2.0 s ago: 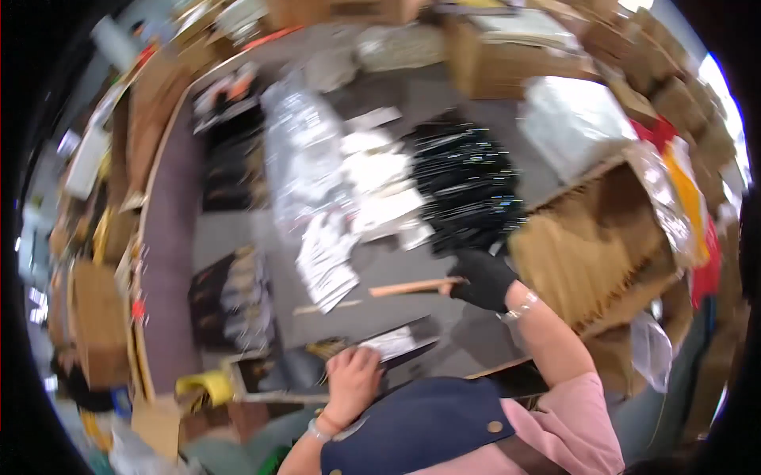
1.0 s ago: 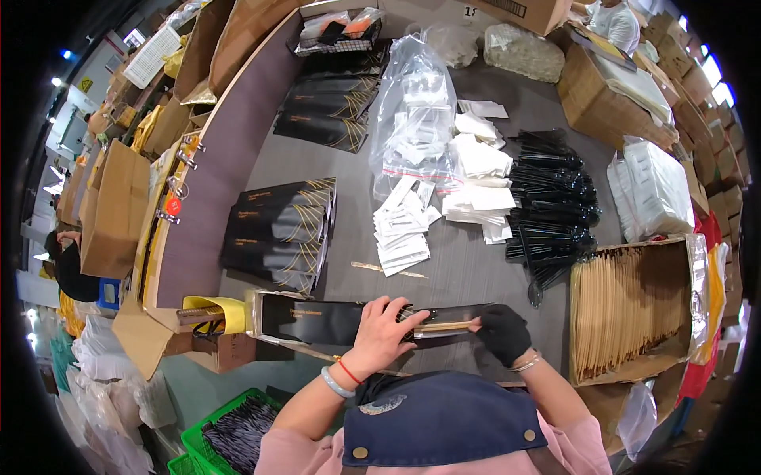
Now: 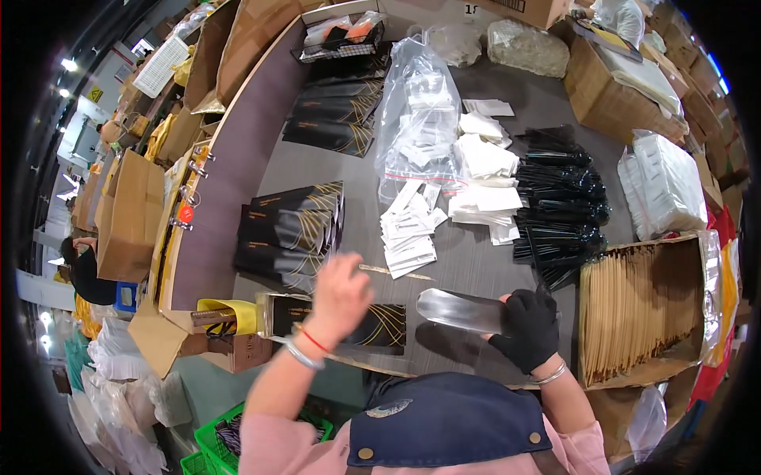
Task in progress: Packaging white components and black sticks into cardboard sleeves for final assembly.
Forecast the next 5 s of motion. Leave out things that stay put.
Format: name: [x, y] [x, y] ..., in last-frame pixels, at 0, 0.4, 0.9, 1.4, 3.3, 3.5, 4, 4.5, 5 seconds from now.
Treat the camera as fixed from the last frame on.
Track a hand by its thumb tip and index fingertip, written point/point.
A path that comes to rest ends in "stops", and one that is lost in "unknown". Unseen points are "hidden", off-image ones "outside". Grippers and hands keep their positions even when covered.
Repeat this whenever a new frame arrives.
metal loading scoop: [470, 312] [462, 326] [456, 327] [456, 327] [456, 327] [456, 327] [456, 327] [456, 327] [484, 318]
black and gold sleeve: [342, 325] [336, 323] [336, 321] [336, 321] [336, 321] [336, 321] [336, 321] [337, 322] [360, 321]
wooden chopsticks: hidden hidden hidden hidden [529, 305] [587, 304] [502, 305] [455, 327] hidden
black plastic spoon: hidden hidden hidden hidden hidden [558, 291] [485, 327] [440, 316] hidden
white napkin and packet: hidden hidden hidden hidden [451, 315] [454, 322] [446, 329] [429, 333] hidden
left hand: [369, 297]/[363, 282] [401, 328]/[373, 291] [408, 265]/[405, 251] [407, 253]/[405, 248] [432, 328]/[435, 310] [427, 341]/[440, 321] [424, 352]/[436, 337] [404, 349]/[406, 311] [429, 340]/[447, 307]
right hand: [492, 337]/[506, 303] [478, 348]/[489, 313] [494, 314]/[506, 289] [626, 328]/[632, 325] [548, 313]/[550, 306] [569, 309]/[567, 306] [499, 331]/[500, 326] [475, 336]/[465, 322] [439, 344]/[446, 323]

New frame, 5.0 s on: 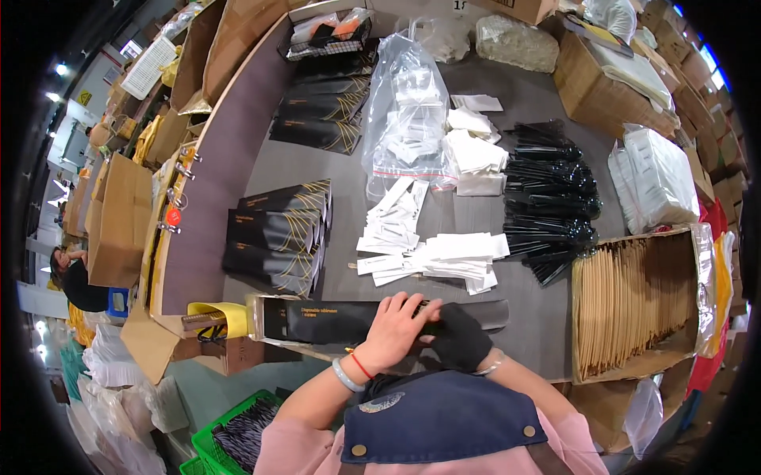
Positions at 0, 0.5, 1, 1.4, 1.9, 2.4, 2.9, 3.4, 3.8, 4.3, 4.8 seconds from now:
metal loading scoop: [476, 315] [465, 308] [455, 327] [437, 326] stops
black and gold sleeve: [351, 322] [273, 246] [272, 252] [272, 252] [272, 252] hidden hidden hidden hidden hidden hidden
white napkin and packet: hidden hidden hidden hidden hidden [383, 245] [437, 258] [424, 266] [421, 257] [448, 243] [452, 243]
thin white packet: hidden hidden hidden hidden [385, 263] [488, 304] hidden hidden hidden hidden hidden
left hand: [421, 338]/[438, 305] [345, 284]/[343, 270] [396, 328]/[365, 292] [382, 293]/[372, 266] [366, 263]/[365, 257] [369, 256]/[368, 252] [423, 271]/[424, 266] [410, 279]/[412, 273] [411, 266]/[406, 259] [441, 254]/[442, 240] [442, 261]/[440, 232]
right hand: [431, 342]/[438, 321] [483, 334]/[499, 299] [467, 347]/[477, 312] [415, 312]/[415, 292] [404, 268]/[411, 265] [498, 315]/[502, 314] [508, 431]/[506, 432] [553, 353]/[556, 354] [581, 371]/[579, 368] [618, 322]/[625, 316] [586, 265]/[587, 250]

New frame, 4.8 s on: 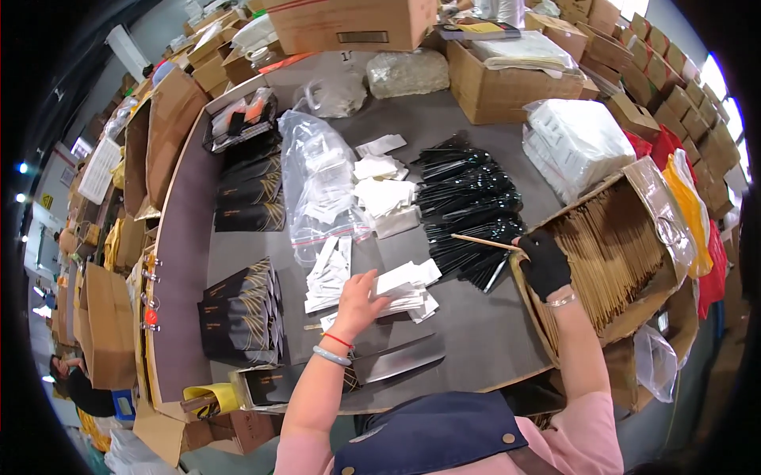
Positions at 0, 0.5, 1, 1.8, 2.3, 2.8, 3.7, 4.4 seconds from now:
metal loading scoop: [398, 359] [398, 359] [398, 359] [398, 359] [406, 336] [400, 355] [382, 358] [382, 358]
black and gold sleeve: [291, 382] [291, 382] [291, 382] [318, 381] [266, 352] [240, 331] [240, 331] hidden
black and gold sleeve: hidden hidden hidden hidden [315, 383] [297, 382] stops
wooden chopsticks: [487, 242] [519, 252] [446, 309] [410, 362] hidden hidden hidden hidden
black plastic spoon: hidden [490, 256] [421, 345] [404, 352] hidden hidden hidden hidden
white napkin and packet: [390, 283] [392, 288] [392, 364] [400, 368] hidden hidden hidden hidden
white napkin and packet: hidden hidden hidden hidden hidden hidden [342, 312] [391, 286]
left hand: [386, 301]/[376, 276] [387, 307]/[378, 290] [379, 387]/[381, 369] [383, 386]/[377, 351] [321, 359]/[328, 348] [362, 370]/[327, 347] [344, 320]/[337, 317] [386, 299]/[376, 281]
right hand: [525, 257]/[521, 242] [540, 263]/[540, 257] [441, 339]/[444, 338] [421, 360]/[424, 357] [429, 360]/[428, 326] [433, 370]/[426, 335] [584, 287]/[594, 277] [537, 253]/[538, 238]

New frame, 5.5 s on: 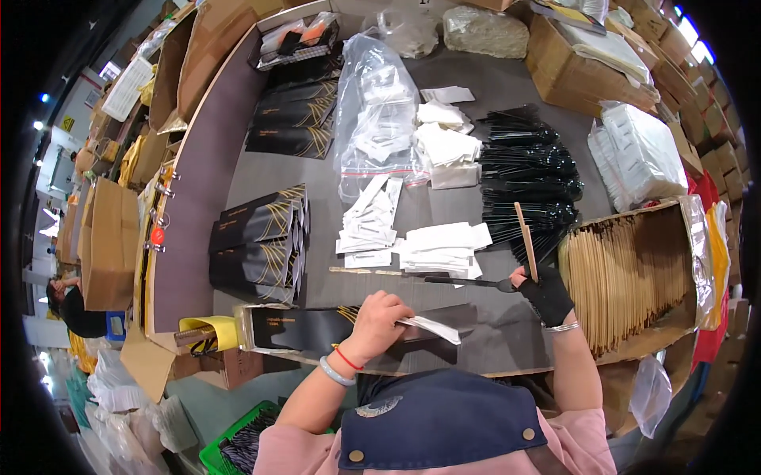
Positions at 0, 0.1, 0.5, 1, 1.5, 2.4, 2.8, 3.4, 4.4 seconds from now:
metal loading scoop: [434, 325] [434, 325] [434, 325] [434, 325] [434, 325] [459, 317] [458, 301] [457, 309] [457, 315]
black and gold sleeve: [316, 328] [316, 328] [316, 328] [316, 328] [323, 330] [332, 330] [262, 286] hidden hidden
stack of filled black sleeves: [260, 243] [260, 243] [260, 243] [260, 243] [260, 243] [260, 243] [260, 243] [273, 134] [295, 107]
black and gold sleeve: hidden hidden hidden hidden hidden hidden hidden [257, 160] [272, 101]
wooden chopsticks: [526, 241] [526, 242] [542, 243] [438, 300] [421, 324] hidden hidden hidden hidden
black plastic spoon: [473, 283] [474, 281] [480, 282] [447, 316] [418, 313] hidden hidden hidden hidden
white napkin and packet: [430, 328] [435, 323] [416, 309] [418, 328] [410, 323] hidden hidden hidden hidden
left hand: [404, 323]/[410, 313] [405, 322]/[410, 311] [408, 322]/[406, 303] [395, 355]/[403, 334] [396, 345]/[394, 309] [411, 335]/[421, 305] [317, 304]/[325, 279] [320, 172]/[290, 132] [283, 125]/[271, 119]
right hand: [514, 279]/[514, 279] [514, 280]/[513, 280] [519, 284]/[518, 285] [467, 321]/[467, 307] [439, 331]/[426, 321] [419, 335]/[425, 315] [473, 328]/[488, 295] [471, 337]/[491, 309] [478, 343]/[492, 320]

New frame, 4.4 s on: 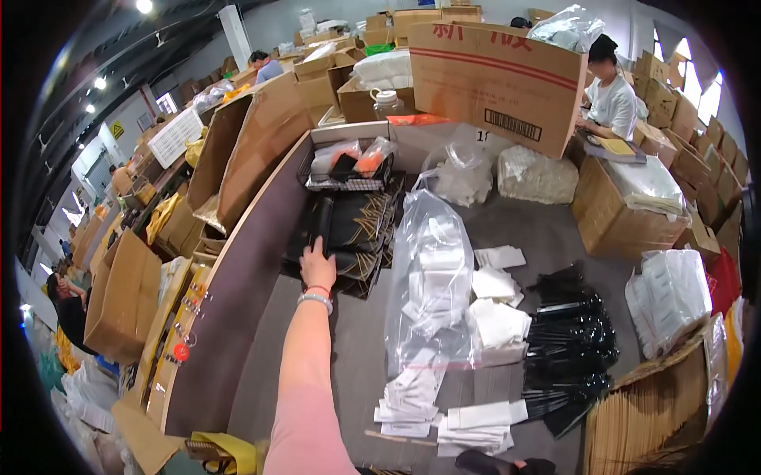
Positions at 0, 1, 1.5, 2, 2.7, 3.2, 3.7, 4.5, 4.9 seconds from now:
metal loading scoop: [482, 464] [493, 474] outside outside stops
black and gold sleeve: [319, 228] [339, 317] stops
wooden chopsticks: hidden hidden hidden hidden hidden hidden [573, 363] [459, 468] outside
black plastic spoon: hidden hidden hidden hidden hidden hidden [581, 389] outside hidden
white napkin and packet: hidden hidden hidden hidden hidden [464, 402] [481, 408] outside outside
left hand: [326, 254]/[315, 243] [333, 408]/[326, 385] [392, 413]/[382, 392] outside/[382, 448] [401, 412]/[401, 400] [462, 415]/[459, 399] [463, 418]/[461, 404] outside outside/[430, 469]
right hand: outside/[514, 467] outside/[523, 463] outside/[520, 472] outside/[488, 474] [603, 432]/[614, 422] [636, 434]/[643, 428] [590, 388]/[601, 369] outside/[493, 467] outside

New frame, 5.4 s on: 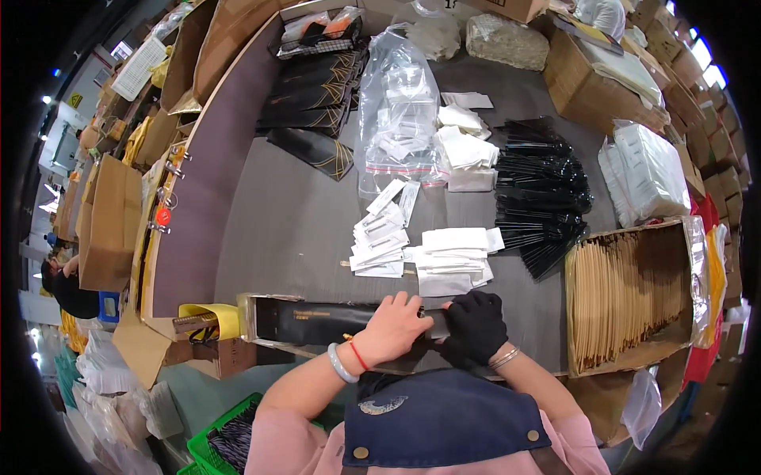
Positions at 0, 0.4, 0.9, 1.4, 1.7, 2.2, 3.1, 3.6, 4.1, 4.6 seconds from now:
metal loading scoop: [440, 322] [456, 305] [421, 322] [435, 319] stops
black and gold sleeve: [339, 323] [274, 229] stops
wooden chopsticks: hidden hidden hidden hidden hidden [585, 220] [502, 282] [503, 292] [423, 305] [440, 323]
black plastic spoon: hidden hidden hidden hidden hidden hidden [496, 304] [500, 308] [433, 314] [428, 314]
white napkin and packet: hidden hidden hidden [403, 240] [448, 236] [435, 238] [442, 242] [440, 247] [428, 323] [413, 327]
left hand: [407, 337]/[426, 318] [364, 302]/[353, 277] [391, 322]/[361, 287] [387, 248]/[382, 242] [445, 247]/[440, 236] [432, 254]/[424, 229] [430, 262]/[423, 237] [432, 264]/[427, 247] [412, 353]/[421, 331] [390, 347]/[394, 316]
right hand: [443, 337]/[451, 307] [477, 332]/[493, 299] [425, 343]/[433, 309] [604, 301]/[616, 298] [611, 309]/[613, 313] [590, 254]/[598, 246] [513, 305]/[521, 295] [515, 323]/[523, 321] [456, 318]/[460, 308] [478, 326]/[461, 313]

